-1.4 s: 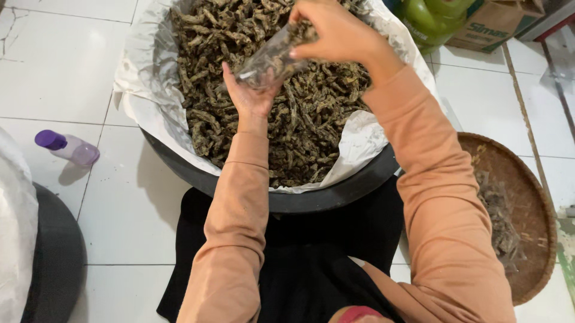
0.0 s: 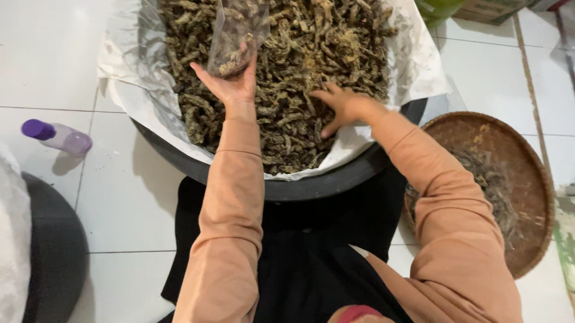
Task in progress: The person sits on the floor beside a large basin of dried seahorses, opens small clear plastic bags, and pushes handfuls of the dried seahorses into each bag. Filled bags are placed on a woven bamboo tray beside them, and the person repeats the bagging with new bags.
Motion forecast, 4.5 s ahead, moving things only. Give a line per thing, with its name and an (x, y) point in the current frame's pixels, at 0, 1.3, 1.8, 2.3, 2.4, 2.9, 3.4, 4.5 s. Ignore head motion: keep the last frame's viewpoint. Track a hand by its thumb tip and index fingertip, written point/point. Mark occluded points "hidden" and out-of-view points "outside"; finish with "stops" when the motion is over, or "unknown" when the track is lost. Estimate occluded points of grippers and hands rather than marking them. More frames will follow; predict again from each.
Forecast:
small clear plastic bag: (237, 38) (262, 31) (263, 37) (244, 36) (259, 42) (260, 44) (260, 45) (255, 40)
handful of dried seahorses: hidden outside outside (249, 16) (264, 30) (268, 29) (268, 33) hidden
left hand: (190, 64)/(214, 42) (212, 68)/(243, 48) (209, 67)/(242, 46) (201, 75)/(224, 48) (204, 66)/(230, 43) (203, 72)/(229, 46) (207, 72)/(233, 42) (193, 65)/(230, 29)
right hand: (324, 128)/(311, 93) outside (281, 1)/outside (296, 0)/outside (284, 18)/outside (291, 7)/outside (273, 32)/(258, 2) (300, 30)/(291, 19)

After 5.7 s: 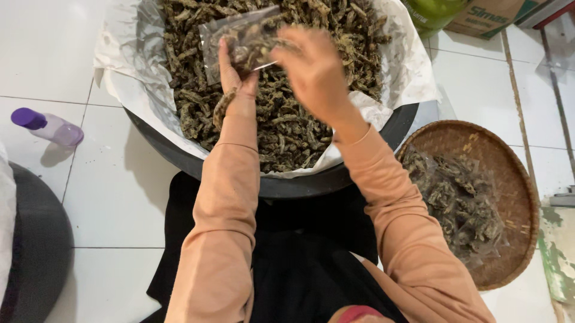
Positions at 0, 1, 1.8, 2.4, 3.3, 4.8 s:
small clear plastic bag: (244, 43) (235, 42) (264, 56) (259, 48) (264, 43) (418, 248)
left hand: (221, 40)/(235, 40) (207, 42)/(221, 31) (246, 46)/(257, 46) (236, 43)/(249, 40) (259, 44)/(273, 41) (363, 111)/(347, 86)
right hand: (273, 68)/(270, 60) (307, 85)/(305, 66) (292, 54)/(285, 42) (287, 49)/(285, 42) (287, 69)/(287, 40) (430, 242)/(436, 235)

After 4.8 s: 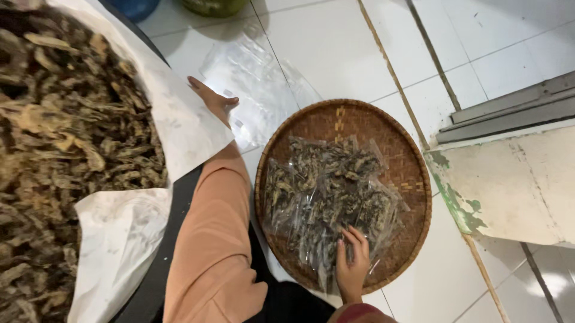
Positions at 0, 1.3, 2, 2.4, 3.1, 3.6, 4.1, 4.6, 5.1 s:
stack of empty clear plastic bags: (247, 94) hidden outside outside stops
right hand: (340, 239)/(343, 229) (197, 174)/(191, 173) (35, 148)/(18, 145) (20, 146)/(7, 142) outside outside (9, 129)/outside outside (5, 170)/outside

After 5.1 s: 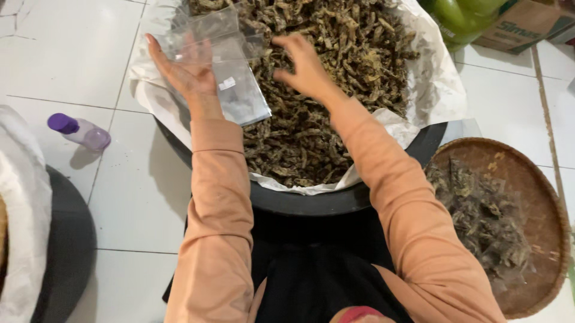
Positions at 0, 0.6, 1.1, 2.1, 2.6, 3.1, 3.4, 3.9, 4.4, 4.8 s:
small clear plastic bag: (216, 38) (245, 45) (271, 49) (293, 44) (289, 28) (292, 26) (285, 28) (283, 47) (268, 39) (267, 45)
handful of dried seahorses: hidden hidden (301, 103) (320, 19) (334, 20) (347, 20) (341, 17) (268, 43) (250, 45) (250, 48)
left hand: (157, 45)/(155, 40) (201, 41)/(209, 36) (223, 44)/(232, 47) (249, 54)/(278, 44) (254, 48)/(272, 45) (253, 42)/(239, 25) (227, 42)/(242, 35) (228, 45)/(241, 30) (215, 53)/(227, 34) (211, 52)/(223, 34)
right hand: (278, 87)/(271, 50) (273, 92)/(273, 49) (304, 127)/(298, 107) (310, 11)/outside unknown

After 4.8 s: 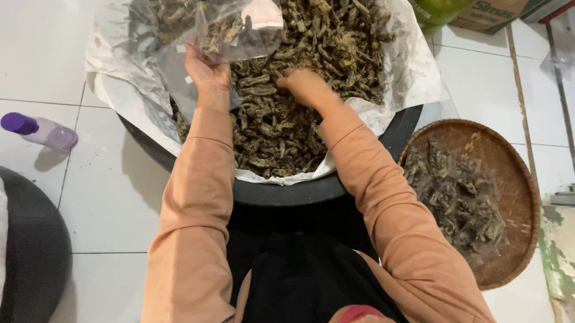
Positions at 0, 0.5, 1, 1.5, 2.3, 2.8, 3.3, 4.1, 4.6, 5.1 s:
small clear plastic bag: (241, 30) (251, 33) (263, 45) (257, 48) (254, 44) (250, 39) (247, 41) (237, 35) (244, 36) (258, 48)
handful of dried seahorses: (289, 79) (327, 37) (324, 48) (284, 63) hidden hidden hidden hidden hidden hidden
left hand: (181, 40)/(193, 20) (193, 50)/(199, 34) (213, 37)/(225, 18) (217, 42)/(231, 28) (221, 36)/(243, 26) (218, 28)/(231, 28) (219, 28)/(228, 29) (206, 27)/(221, 21) (206, 26)/(220, 17) (235, 33)/(249, 30)
right hand: (297, 88)/(279, 83) (332, 57)/(334, 30) (325, 54)/(321, 33) (295, 68)/(280, 38) (273, 64)/(290, 60) (280, 71)/(274, 49) (291, 49)/(293, 44) (303, 43)/(300, 32) (311, 43)/(304, 35) (288, 58)/(294, 60)

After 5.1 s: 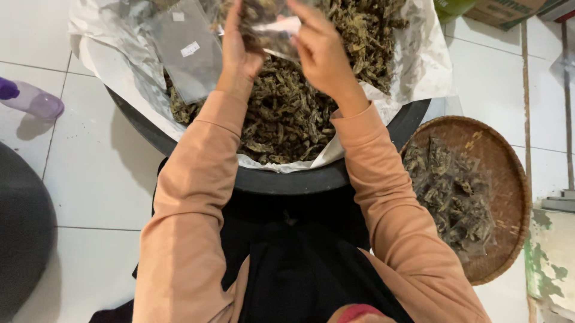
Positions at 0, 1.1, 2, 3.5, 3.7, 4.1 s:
small clear plastic bag: (262, 23) (238, 3) (264, 13) (280, 23) (269, 20) (250, 17)
left hand: (238, 5)/(253, 3) outside outside (248, 19)/(266, 16) (245, 13)/(265, 14) (215, 5)/(233, 2)
right hand: (294, 37)/(299, 40) (276, 225)/(269, 214) (283, 4)/outside (319, 33)/(325, 42) (299, 41)/(296, 33) (303, 73)/(312, 53)

